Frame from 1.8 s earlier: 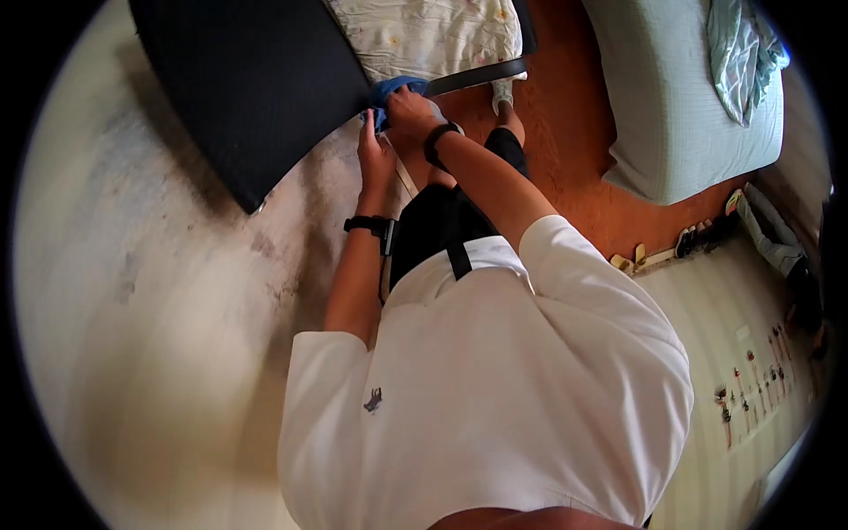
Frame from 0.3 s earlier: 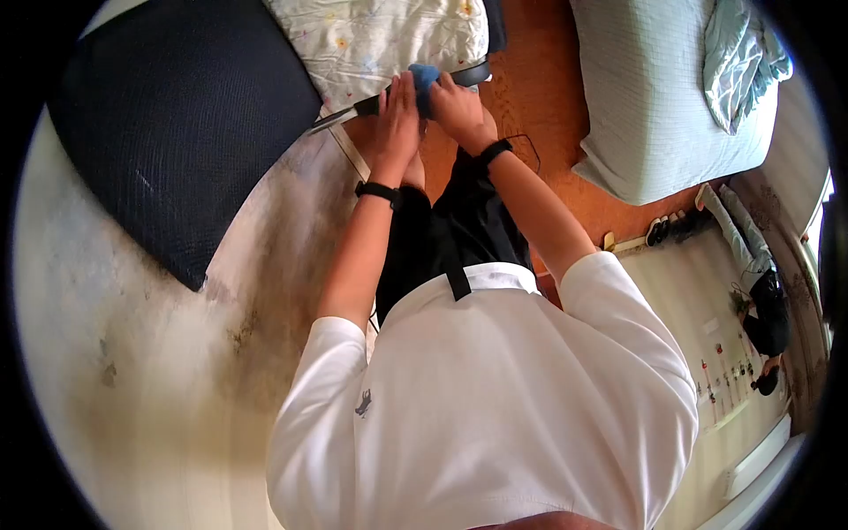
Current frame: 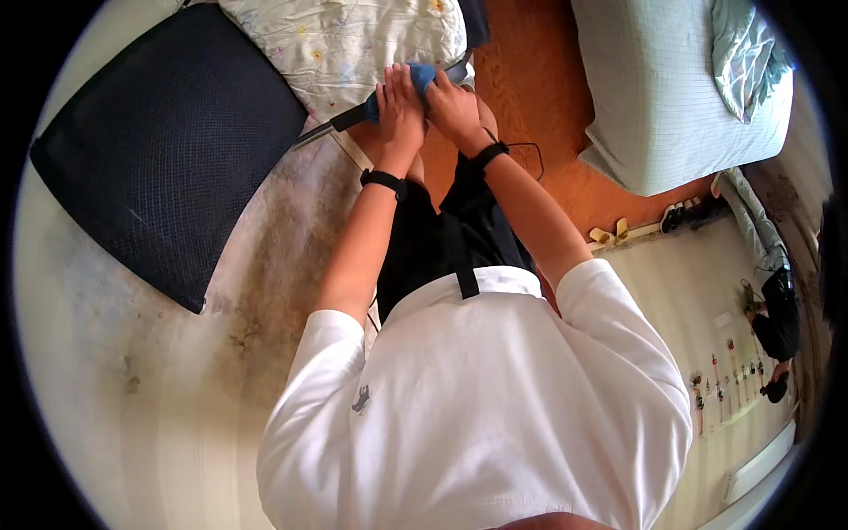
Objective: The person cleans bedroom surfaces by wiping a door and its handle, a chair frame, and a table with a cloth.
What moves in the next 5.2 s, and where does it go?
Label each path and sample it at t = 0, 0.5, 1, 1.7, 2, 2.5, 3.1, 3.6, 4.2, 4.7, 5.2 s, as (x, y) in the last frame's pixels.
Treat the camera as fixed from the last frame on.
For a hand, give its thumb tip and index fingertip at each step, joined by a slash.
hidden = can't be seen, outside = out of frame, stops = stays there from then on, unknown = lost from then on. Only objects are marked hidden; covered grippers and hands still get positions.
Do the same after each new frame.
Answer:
blue cleaning cloth: (421, 78) (463, 68) (487, 73) (356, 121) (334, 137) (354, 120) (340, 128) (443, 175) (519, 336) (514, 365) (494, 393)
left hand: (421, 96)/(407, 62) (458, 74)/(464, 43) (468, 73)/(483, 55) (345, 135)/(343, 106) (328, 159)/(322, 129) (344, 126)/(333, 100) (332, 131)/(332, 110) (422, 177)/(414, 159) (522, 349)/(535, 351) (525, 361)/(525, 357) (501, 397)/(504, 400)
right hand: (432, 99)/(433, 89) (466, 91)/(474, 81) (479, 84)/(492, 82) (353, 135)/(369, 131) (339, 143)/(351, 141) (348, 130)/(369, 125) (346, 137)/(356, 130) (453, 194)/(462, 181) (522, 329)/(512, 315) (513, 376)/(511, 364) (491, 388)/(486, 388)

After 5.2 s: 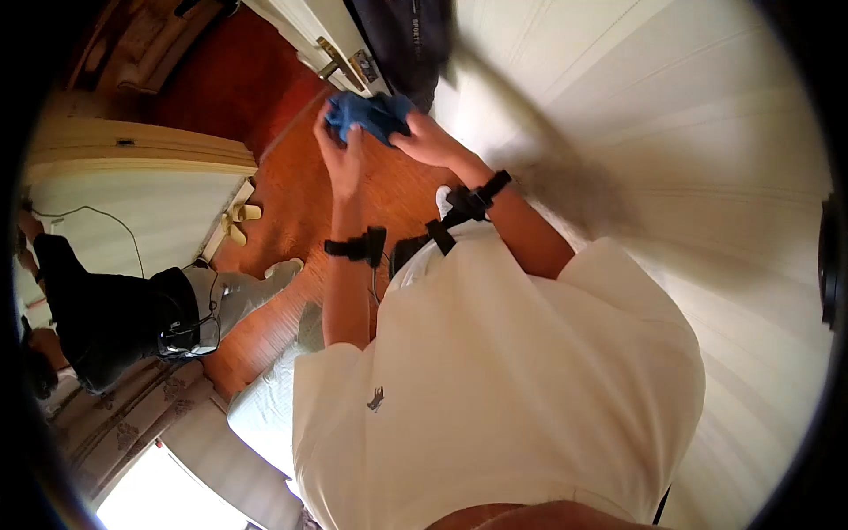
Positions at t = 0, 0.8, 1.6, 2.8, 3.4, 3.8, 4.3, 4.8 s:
blue cleaning cloth: (370, 117) (339, 47) (332, 71) (343, 83) (341, 86) (336, 89) (341, 98) (335, 92)
white door with brass handle: (325, 37) (325, 37) (303, 43) (324, 41) (328, 50) stops
left hand: (350, 119)/(331, 102) (333, 49)/(308, 34) (327, 70)/(295, 52) (344, 83)/(319, 63) (337, 77)/(316, 67) (331, 79)/(311, 67) (326, 95)/(309, 89) (309, 90)/(321, 83)
right hand: (387, 131)/(387, 110) (351, 52)/(358, 40) (343, 69)/(354, 59) (357, 76)/(367, 72) (355, 77)/(362, 76) (345, 74)/(357, 83) (359, 84)/(367, 90) (346, 84)/(361, 83)

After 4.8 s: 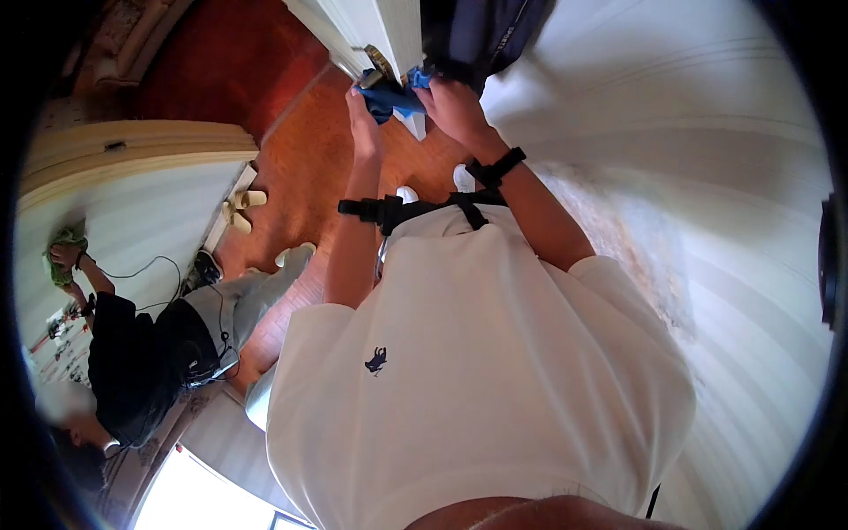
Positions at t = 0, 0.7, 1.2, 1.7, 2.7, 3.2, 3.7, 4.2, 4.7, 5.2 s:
blue cleaning cloth: (395, 95) (411, 93) (416, 91) (401, 78) (366, 98) (337, 84) (268, 95) (275, 86) (256, 90) (305, 99)
white door with brass handle: (374, 29) (393, 44) (389, 25) (371, 9) (251, 19) (168, 82) (162, 136) (128, 160) (110, 168) (128, 183)
left hand: (356, 87)/(369, 77) (365, 86)/(348, 61) (398, 96)/(371, 54) (358, 74)/(350, 48) (357, 118)/(347, 129) (232, 146)/(192, 163) (182, 179)/(180, 203) (166, 188)/(164, 188) (161, 176)/(168, 161) (150, 156)/(164, 157)
right hand: (416, 89)/(434, 90) (428, 99)/(456, 67) (417, 106)/(450, 66) (411, 90)/(441, 68) (365, 81)/(370, 75) (316, 54)/(314, 52) (272, 108)/(274, 100) (266, 80)/(266, 88) (267, 102)/(258, 98) (271, 72)/(272, 77)

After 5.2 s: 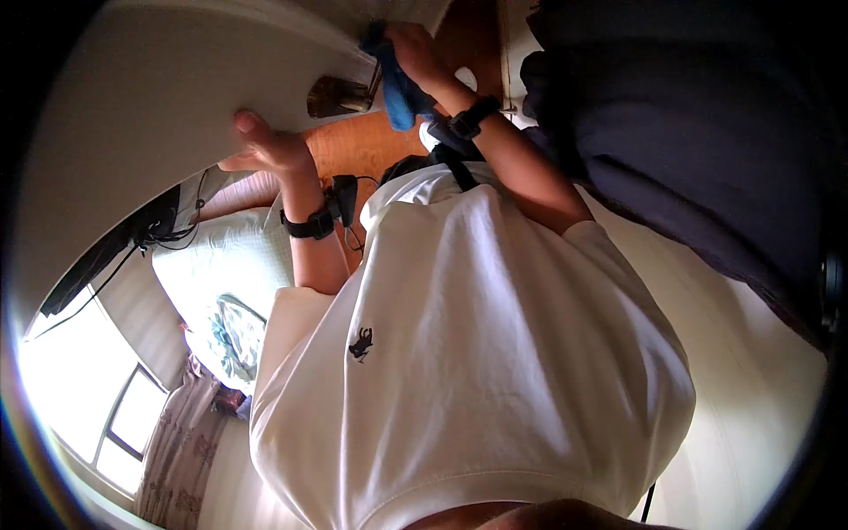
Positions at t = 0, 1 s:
blue cleaning cloth: (395, 79) (359, 17)
white door with brass handle: (186, 86) (242, 76)
left hand: (239, 112)/(243, 89) (239, 101)/(225, 93)

